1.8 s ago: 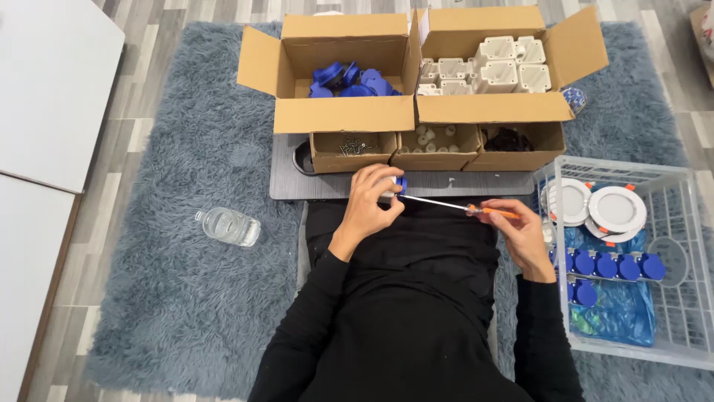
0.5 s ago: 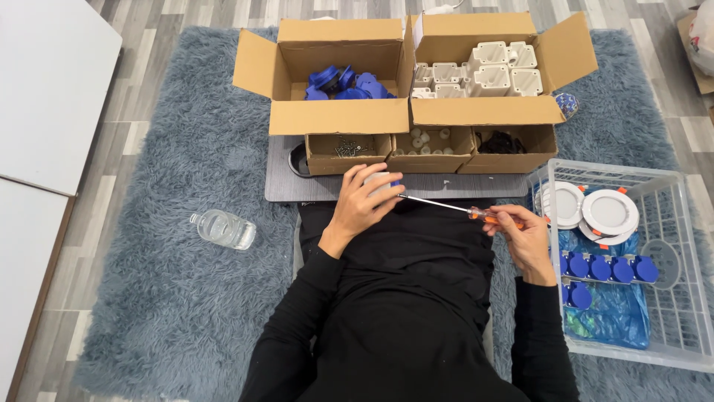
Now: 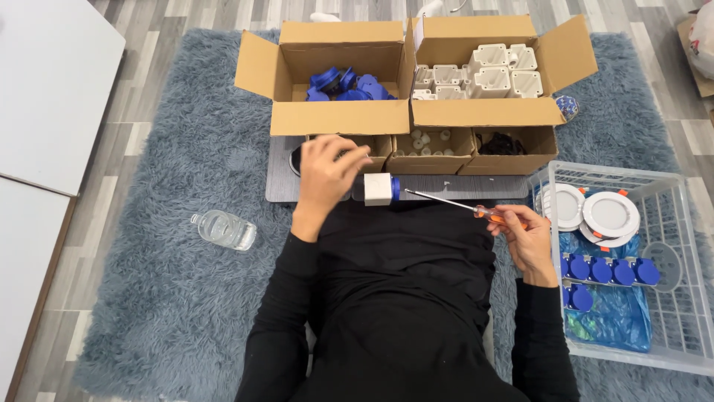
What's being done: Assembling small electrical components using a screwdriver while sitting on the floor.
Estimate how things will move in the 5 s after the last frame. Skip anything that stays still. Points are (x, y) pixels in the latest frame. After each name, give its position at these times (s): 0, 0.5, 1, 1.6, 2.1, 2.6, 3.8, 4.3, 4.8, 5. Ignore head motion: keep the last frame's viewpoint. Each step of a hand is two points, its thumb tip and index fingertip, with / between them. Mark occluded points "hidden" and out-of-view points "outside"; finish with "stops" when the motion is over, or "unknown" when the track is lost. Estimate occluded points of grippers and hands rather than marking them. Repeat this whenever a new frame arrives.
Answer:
orange-handled screwdriver: (473, 209) (479, 201) (478, 202) (468, 209) (462, 211) (460, 211) (462, 215) (461, 217) (462, 221) (466, 216)
left hand: (369, 157)/(368, 151) (396, 196)/(394, 170) (392, 206)/(394, 180) (398, 203)/(394, 196) stops
right hand: (508, 211)/(499, 205) (512, 212)/(508, 198) (521, 207)/(514, 198) (508, 210)/(503, 205) (500, 210)/(494, 205) (499, 211)/(491, 205) (491, 220)/(493, 215) (483, 221)/(488, 221) (486, 219)/(489, 220) (494, 219)/(497, 215)

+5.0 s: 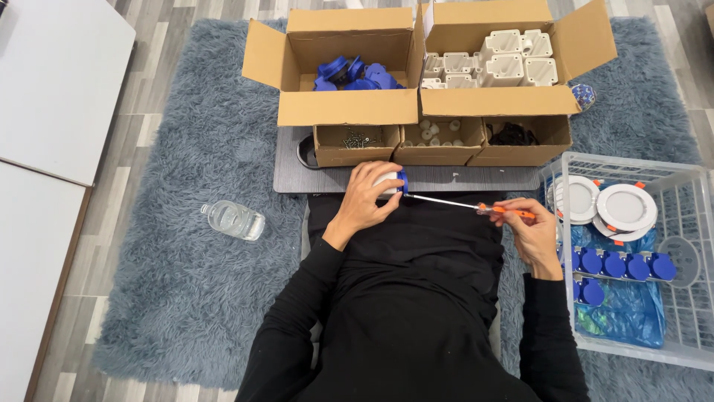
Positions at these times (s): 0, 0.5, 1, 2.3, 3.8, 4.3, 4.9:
orange-handled screwdriver: (475, 207) (473, 204) (470, 202) (471, 201) (471, 205) (481, 203) (490, 206)
left hand: (402, 192)/(403, 184) (402, 193)/(404, 184) (403, 193)/(406, 183) (406, 192)/(405, 184) (399, 194)/(404, 186) (407, 189)/(409, 181) (378, 157)/(381, 157)
right hand: (504, 210)/(507, 206) (504, 204)/(504, 202) (500, 205)/(503, 200) (506, 193)/(494, 195) (495, 204)/(491, 200) (506, 206)/(502, 201) (508, 206)/(502, 201)

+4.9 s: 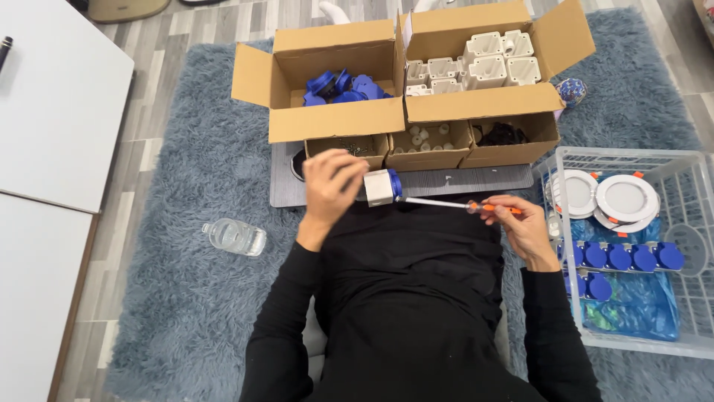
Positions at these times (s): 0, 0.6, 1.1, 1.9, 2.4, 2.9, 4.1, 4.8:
orange-handled screwdriver: (465, 207) (426, 243) (409, 253) (394, 248) (394, 248) (394, 248) (401, 241) (379, 256)
blue socket with flip lid: (395, 184) (396, 186) (392, 194) (391, 206) (409, 232) (379, 218) (361, 212) (313, 208)
black rubber gasket: hidden hidden hidden (451, 227) (430, 229) hidden hidden hidden
left hand: (363, 166)/(365, 166) (398, 206)/(400, 181) (384, 214)/(394, 202) (403, 226)/(405, 201) (420, 253)/(417, 228) (398, 232)/(381, 212) (358, 212)/(361, 199) (294, 199)/(316, 195)
right hand: (497, 205)/(491, 201) (447, 241)/(443, 235) (432, 256)/(426, 247) (434, 227)/(430, 215) (427, 218)/(422, 216) (524, 157)/(519, 159) (432, 250)/(433, 239) (420, 268)/(420, 261)

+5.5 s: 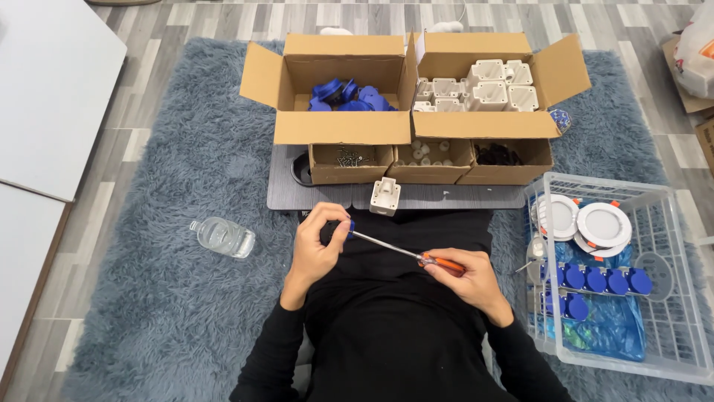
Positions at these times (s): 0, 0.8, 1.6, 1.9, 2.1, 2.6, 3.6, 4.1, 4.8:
orange-handled screwdriver: (415, 256) (418, 254) (425, 256) (421, 258) (415, 265) (410, 261) (405, 266) stops
right hand: (428, 269)/(427, 258) (428, 268)/(428, 257) (428, 269)/(428, 256) (425, 272)/(423, 259) (425, 274)/(411, 274) (411, 279)/(408, 266) (414, 279)/(401, 283) (404, 280)/(395, 275) (406, 284)/(398, 281)

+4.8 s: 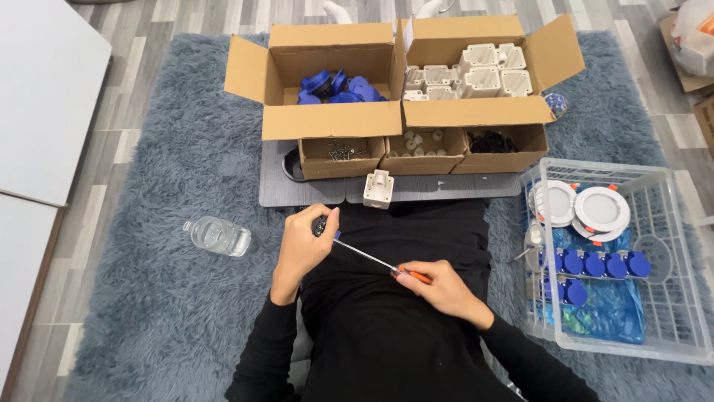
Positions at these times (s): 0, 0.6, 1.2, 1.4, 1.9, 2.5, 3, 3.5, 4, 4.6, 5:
orange-handled screwdriver: (388, 266) (382, 259) (377, 260) (377, 255) (375, 254) (406, 245) (421, 253) stops
blue socket with flip lid: (325, 227) (316, 224) (312, 221) (310, 220) (311, 224) (314, 220) (363, 235) (373, 242) (375, 245) stops
left hand: (336, 209)/(335, 229) (321, 202)/(324, 223) (321, 202)/(321, 223) (318, 202)/(321, 223) (321, 206)/(321, 224) (341, 232)/(325, 210) (370, 225)/(378, 220) (360, 218)/(387, 231) (358, 218)/(388, 243) (359, 221)/(385, 239) (362, 223)/(384, 238)
right hand: (402, 278)/(394, 276) (393, 273)/(391, 258) (390, 271)/(386, 275) (390, 269)/(386, 255) (390, 257)/(383, 265) (423, 254)/(422, 243) (397, 244)/(395, 217) (364, 254)/(366, 222) (406, 226)/(384, 227) (379, 260)/(379, 233) (376, 264)/(378, 236)

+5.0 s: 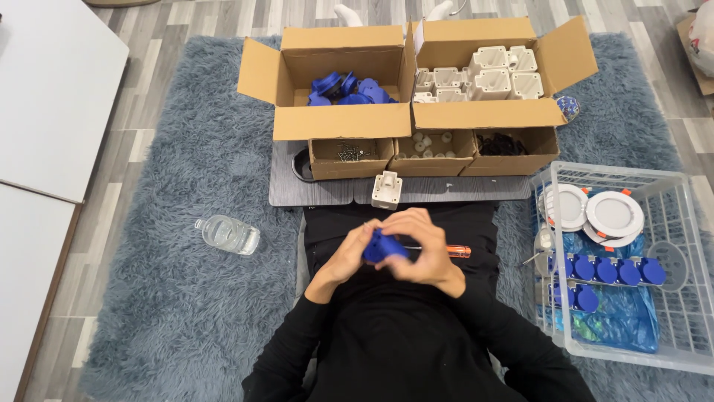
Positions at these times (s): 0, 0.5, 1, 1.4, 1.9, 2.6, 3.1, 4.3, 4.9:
blue socket with flip lid: (380, 247) (378, 247) (379, 243) (379, 248) (381, 248) (385, 249) (387, 238) (393, 232) (311, 79)
left hand: (367, 220)/(389, 236) (369, 222)/(392, 239) (362, 215)/(387, 227) (368, 218)/(392, 243) (364, 215)/(385, 232) (371, 216)/(392, 231) (379, 222)/(398, 221) (389, 234)/(401, 214) (299, 78)/(292, 58)
right hand: (381, 260)/(383, 233) (389, 246)/(389, 232) (367, 257)/(372, 229) (406, 222)/(391, 220) (370, 265)/(377, 236) (374, 265)/(381, 238) (379, 248)/(387, 224) (383, 247)/(396, 207) (444, 210)/(452, 184)

